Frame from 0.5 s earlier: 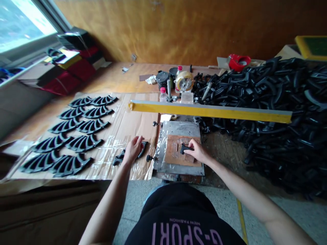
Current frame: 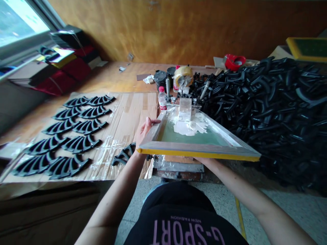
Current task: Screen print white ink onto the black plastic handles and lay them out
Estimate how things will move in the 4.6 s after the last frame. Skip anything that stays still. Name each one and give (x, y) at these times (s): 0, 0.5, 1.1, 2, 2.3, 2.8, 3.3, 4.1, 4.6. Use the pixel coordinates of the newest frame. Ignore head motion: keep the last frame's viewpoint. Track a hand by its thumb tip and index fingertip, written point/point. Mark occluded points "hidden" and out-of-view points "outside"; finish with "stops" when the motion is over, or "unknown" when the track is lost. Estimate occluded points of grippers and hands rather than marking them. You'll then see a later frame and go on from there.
yellow-edged screen printing frame: (192, 135) (190, 145) (184, 146) (210, 107) (205, 104) stops
clear ink squeegee: (185, 109) (185, 109) (183, 146) hidden hidden hidden (186, 99) stops
black plastic handle: hidden hidden hidden (185, 145) (183, 144) (109, 177) hidden hidden hidden
fan-shaped bunch of black handles: (126, 154) (126, 154) (126, 154) (126, 154) (126, 154) (114, 159) (111, 145) (110, 135) (119, 95)
left hand: (148, 116)/(160, 122) (155, 131)/(161, 132) (162, 146)/(160, 140) (145, 104)/(158, 109) (167, 135)/(174, 139) (121, 166)/(127, 169) (116, 151)/(117, 156) (128, 147)/(127, 141) (129, 104)/(128, 102)

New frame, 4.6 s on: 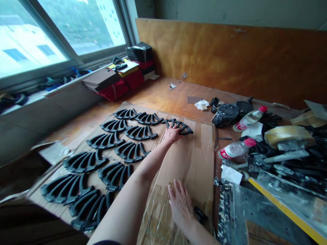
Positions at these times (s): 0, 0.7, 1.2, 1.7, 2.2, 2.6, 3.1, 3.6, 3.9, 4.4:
yellow-edged screen printing frame: (294, 203) (294, 203) (294, 203) (294, 203) (294, 203) (294, 203) (294, 203) outside outside (258, 239)
fan-shaped bunch of black handles: (178, 126) (171, 118) (174, 122) stops
left hand: (183, 137)/(180, 132) (177, 127)/(174, 120) (178, 153)/(176, 144) unknown
right hand: (173, 200)/(169, 187) (173, 195)/(170, 185) (186, 215)/(187, 211) outside outside outside outside outside outside outside

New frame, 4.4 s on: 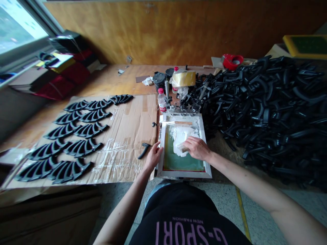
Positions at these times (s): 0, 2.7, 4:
yellow-edged screen printing frame: (184, 146) (186, 147) (206, 114)
clear ink squeegee: (186, 145) (185, 99) (185, 99)
left hand: (163, 147)/(161, 142) (163, 148)/(159, 140) (147, 112)/(157, 113)
right hand: (187, 150)/(185, 152) (202, 126)/(202, 119) unknown

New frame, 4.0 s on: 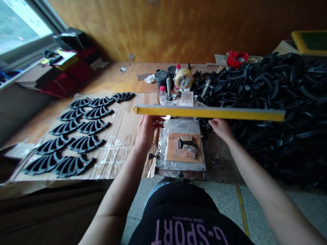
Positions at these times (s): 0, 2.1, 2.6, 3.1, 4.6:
yellow-edged screen printing frame: (207, 112) (213, 109) (213, 109) (190, 143) (207, 115)
black plastic handle: hidden (126, 146) (129, 146) (134, 146) (134, 146)
black plastic handle: hidden hidden (188, 143) hidden (128, 151)
left hand: (147, 109)/(157, 110) (133, 146)/(132, 151) (140, 132)/(141, 133) (157, 131)/(162, 131) (146, 110)/(156, 109)

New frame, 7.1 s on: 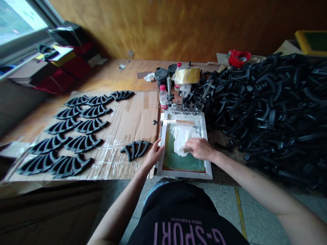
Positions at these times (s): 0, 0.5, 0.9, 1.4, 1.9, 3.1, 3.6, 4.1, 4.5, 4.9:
yellow-edged screen printing frame: (184, 145) (187, 147) (209, 110) (212, 112) (212, 112) (212, 112) (212, 112) (212, 112) (212, 112) (206, 117)
clear ink squeegee: (189, 146) (185, 120) (186, 98) stops
black plastic handle: hidden hidden (186, 144) (153, 149) (121, 154) hidden hidden hidden hidden hidden
fan-shaped bunch of black handles: (136, 150) (136, 150) (136, 150) (136, 150) (136, 150) (126, 142) (119, 103) (116, 104) (119, 105) (119, 105)
black plastic handle: hidden hidden hidden hidden (200, 140) (192, 147) (192, 147) (192, 147) (192, 147) (185, 144)
left hand: (164, 147)/(161, 140) (160, 140)/(159, 136) (150, 110)/(158, 110) unknown
right hand: (189, 149)/(187, 150) (187, 122)/(186, 110) (194, 141)/(197, 141) (207, 142)/(206, 140) (201, 143)/(199, 139) (139, 154)/(140, 149) (134, 144)/(133, 133) (134, 146)/(134, 134) (133, 145)/(133, 140) (179, 161)/(176, 149)

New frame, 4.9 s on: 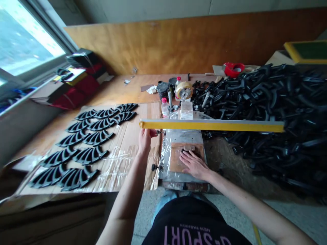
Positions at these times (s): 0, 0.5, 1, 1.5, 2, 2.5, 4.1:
yellow-edged screen printing frame: (207, 125) (185, 154) (187, 153) (187, 153) (186, 153) (203, 125) (189, 154)
clear ink squeegee: (186, 110) (186, 110) (193, 142) (194, 165) (191, 160) (191, 129) (191, 129)
left hand: (148, 125)/(153, 125) (165, 154)/(162, 146) (166, 156)/(164, 150) (166, 156)/(164, 150) (167, 156)/(164, 150) (150, 125)/(161, 125) (160, 148)/(164, 148)
right hand: (183, 171)/(179, 159) (204, 136)/(203, 127) (193, 143)/(193, 142) (196, 162)/(193, 164) (189, 158)/(186, 156) (205, 138)/(206, 138) (209, 141)/(203, 137)

